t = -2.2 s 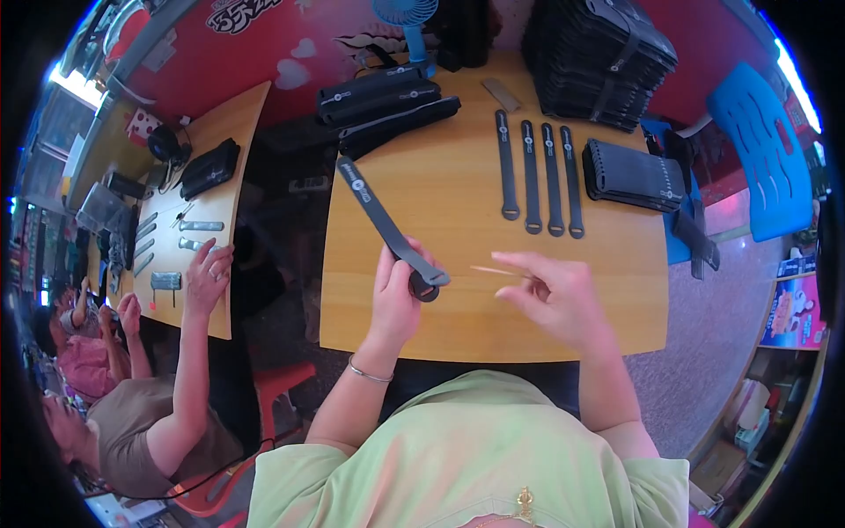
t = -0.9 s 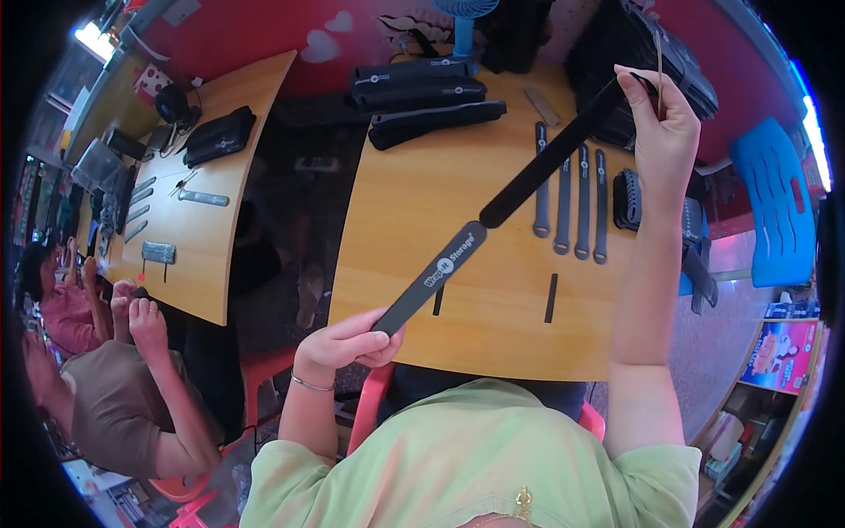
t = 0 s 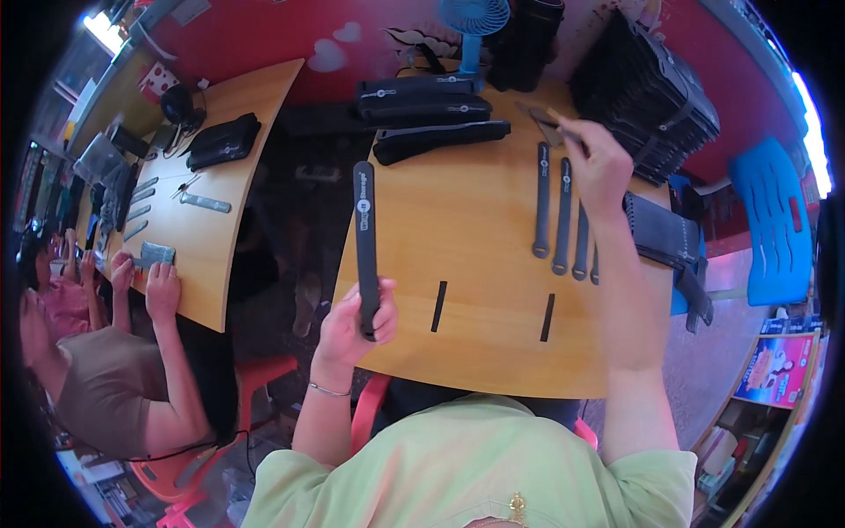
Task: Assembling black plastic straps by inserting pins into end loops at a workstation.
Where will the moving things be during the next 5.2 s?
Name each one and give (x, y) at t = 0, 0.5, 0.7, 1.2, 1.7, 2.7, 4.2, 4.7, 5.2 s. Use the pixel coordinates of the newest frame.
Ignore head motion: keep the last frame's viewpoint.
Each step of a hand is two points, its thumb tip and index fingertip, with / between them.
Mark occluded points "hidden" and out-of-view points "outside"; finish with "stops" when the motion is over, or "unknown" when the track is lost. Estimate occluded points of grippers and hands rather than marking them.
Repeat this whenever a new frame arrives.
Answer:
stack of black logo straps: (366, 251) (384, 251) (383, 249) (378, 250) (380, 266) (372, 315) (388, 252) (393, 245) (400, 244)
thin wooden pin: (548, 124) (509, 227) (506, 229) (523, 234) (476, 301) (472, 301) (461, 282) (459, 279) (472, 283)
black logo strap with end loop: (544, 124) (516, 186) (516, 190) (524, 194) stops
left hand: (360, 287)/(393, 281) (407, 284)/(426, 260) (420, 294)/(431, 265) (430, 294)/(435, 264) (445, 281)/(442, 257) (462, 297)/(442, 279) (473, 296)/(461, 281) (469, 294)/(467, 289) (472, 295)/(470, 296)
right hand: (575, 134)/(573, 117) (521, 234)/(522, 221) (517, 245)/(523, 226) (521, 249)/(529, 225) (504, 319)/(494, 294) (492, 317)/(480, 302) (480, 299)/(470, 290) (483, 302)/(477, 285) (494, 296)/(486, 280)

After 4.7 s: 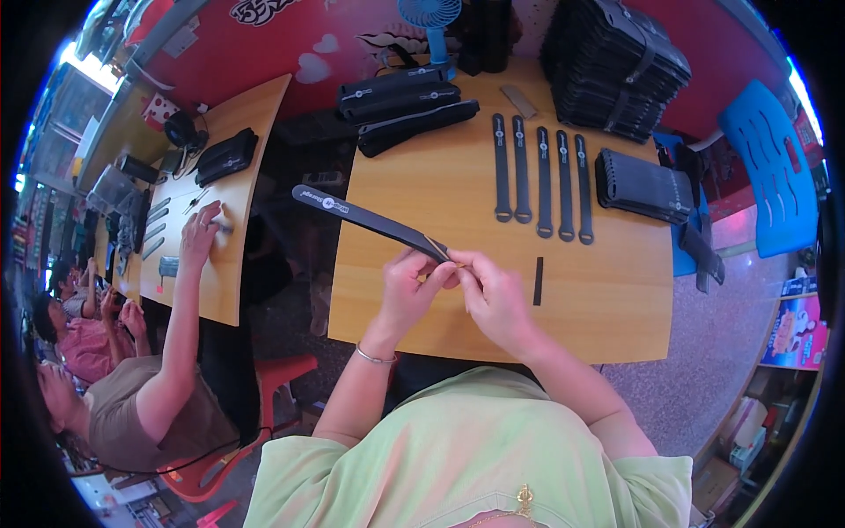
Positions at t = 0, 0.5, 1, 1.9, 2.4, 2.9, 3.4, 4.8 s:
stack of black logo straps: (376, 223) (381, 221) (423, 224) (479, 247) (419, 277) (362, 249) (360, 242) (369, 236)
thin wooden pin: (440, 248) (451, 250) (468, 237) (505, 228) (580, 90) (532, 66) (476, 167) (456, 272)
black logo strap with end loop: hidden hidden (436, 242) (485, 256) (516, 168) (538, 87) (474, 147) (472, 166)
left hand: (453, 263)/(451, 259) (455, 263)/(454, 264) (447, 291)/(444, 284) (466, 291)/(482, 286) (396, 316)/(406, 320) (361, 283)/(373, 287) (358, 261)/(384, 254) (422, 248)/(409, 222)
right hand: (465, 267)/(458, 252) (474, 261)/(465, 246) (506, 245)/(491, 227) (505, 231)/(506, 226) (563, 105)/(562, 108) (538, 83)/(535, 70) (505, 170)/(490, 158) (491, 286)/(469, 258)

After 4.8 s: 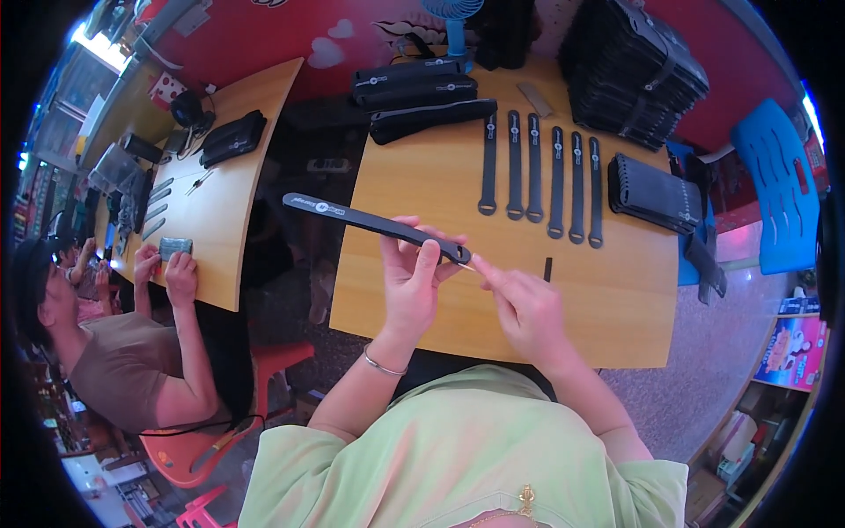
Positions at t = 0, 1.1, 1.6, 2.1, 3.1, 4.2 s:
stack of black logo straps: (380, 226) (373, 266) (382, 294) (390, 294) (390, 290) (404, 217)
thin wooden pin: (467, 268) (470, 265) (465, 261) (463, 256) (473, 255) (468, 233)
left hand: (434, 241)/(422, 214) (449, 252)/(424, 236) (449, 255)/(427, 244) (450, 252)/(433, 244) (459, 254)/(442, 242) (478, 240)/(476, 228)
right hand: (502, 284)/(482, 255) (491, 281)/(479, 255) (482, 273)/(478, 258) (481, 264)/(475, 254) (485, 263)/(485, 233) (488, 251)/(491, 229)

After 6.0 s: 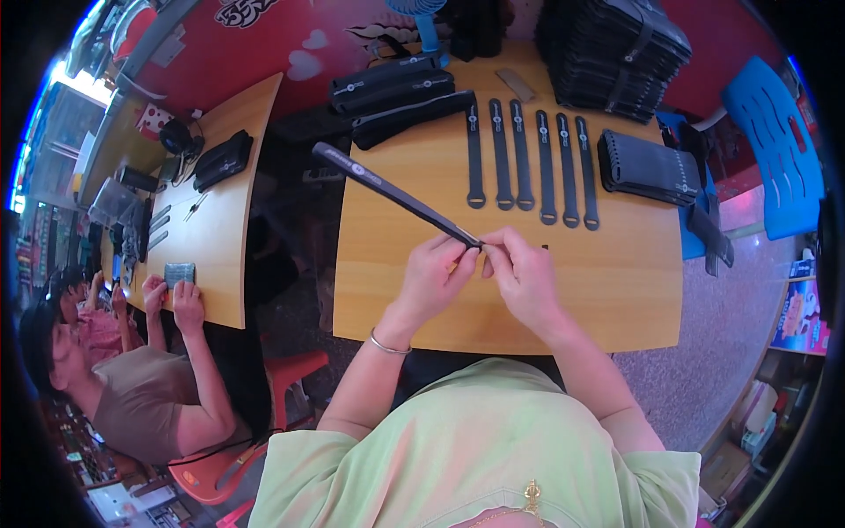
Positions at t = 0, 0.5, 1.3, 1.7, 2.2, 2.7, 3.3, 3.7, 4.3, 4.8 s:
stack of black logo straps: (399, 197) (453, 206) (447, 227) (455, 233) (347, 280) (269, 278) (305, 263) (336, 231) (343, 244) (345, 269)
thin wooden pin: (466, 236) (483, 202) (472, 257) (495, 222) (575, 131) (375, 251) (375, 222) (419, 253) (445, 255) (448, 254)
black logo strap with end loop: hidden (464, 231) (449, 251) (468, 236) (497, 90) (386, 211) (371, 199) stops
left hand: (476, 248)/(474, 248) (469, 289)/(456, 295) (456, 255)/(467, 241) (465, 265)/(482, 243) (341, 320)/(363, 308) (274, 290)/(293, 261) (308, 270)/(324, 243) (373, 241)/(363, 212) (423, 244)/(398, 223) (435, 248)/(412, 230)
right hand: (493, 247)/(487, 243) (524, 216)/(514, 202) (477, 270)/(466, 241) (478, 217)/(473, 212) (567, 47)/(561, 46) (395, 248)/(386, 236) (392, 230)/(380, 214) (459, 273)/(430, 250) (476, 273)/(451, 246) (478, 270)/(457, 242)

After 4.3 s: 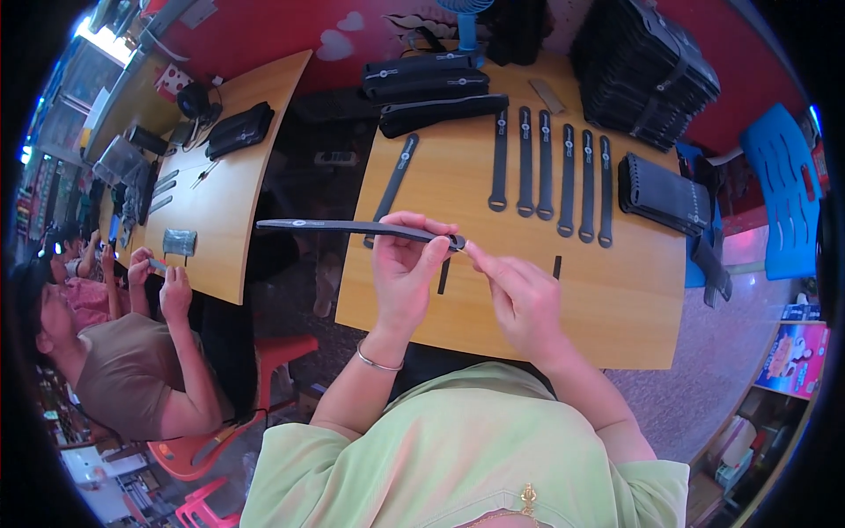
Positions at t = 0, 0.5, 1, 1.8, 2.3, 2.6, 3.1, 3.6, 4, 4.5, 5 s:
stack of black logo straps: (364, 227) (363, 254) (367, 249) (390, 231) (397, 210) (401, 196) (411, 183) (415, 182) (421, 176) (424, 178) (416, 208)
thin wooden pin: (466, 252) (469, 251) (468, 249) (461, 234) (474, 233) (469, 236) (487, 244) stops
left hand: (446, 238)/(424, 214) (457, 244)/(437, 222) (453, 237)/(436, 217) (466, 238)/(461, 216) (479, 238)/(473, 234) (479, 242)/(473, 242) (484, 240)/(476, 235) (480, 243)/(476, 240) (481, 245)/(477, 247) (482, 241)/(471, 245) (487, 248)/(480, 250)
right hand: (493, 273)/(476, 244) (495, 271)/(480, 240) (483, 261)/(480, 238) (484, 250)/(488, 228) (492, 242)/(486, 228) (489, 249)/(480, 237) (495, 248)/(483, 238) (498, 252)/(485, 233) (497, 249)/(487, 235) (504, 236)/(499, 227) (500, 248)/(499, 245)

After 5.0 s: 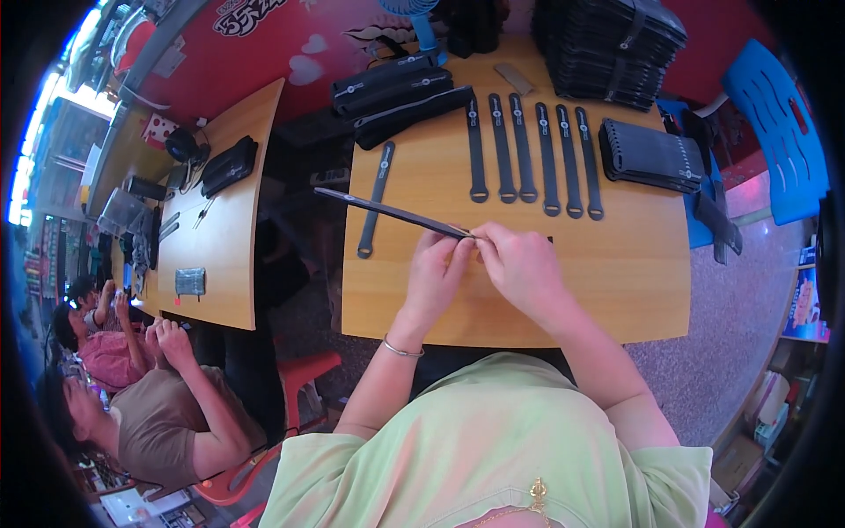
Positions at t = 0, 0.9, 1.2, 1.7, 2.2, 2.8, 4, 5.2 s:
stack of black logo straps: (399, 214) (404, 220) (417, 228) (440, 273) (329, 262) (323, 256) (382, 230) (355, 235)
thin wooden pin: (475, 238) (490, 256) hidden hidden hidden (411, 206) (461, 245) (458, 253)
black logo strap with end loop: hidden (425, 235) (427, 235) (526, 151) (426, 199) (417, 187) stops
left hand: (475, 241)/(469, 245) (426, 224)/(436, 206) (434, 228)/(453, 223) (441, 292)/(450, 302) (326, 261)/(362, 245) (321, 256)/(343, 233) (383, 234)/(403, 207) (424, 233)/(412, 213)
right hand: (486, 240)/(485, 236) (519, 260)/(506, 246) (503, 262)/(488, 223) (552, 114)/(550, 126) (447, 188)/(446, 175) (435, 208)/(424, 195) (440, 255)/(433, 233) (480, 263)/(469, 228)

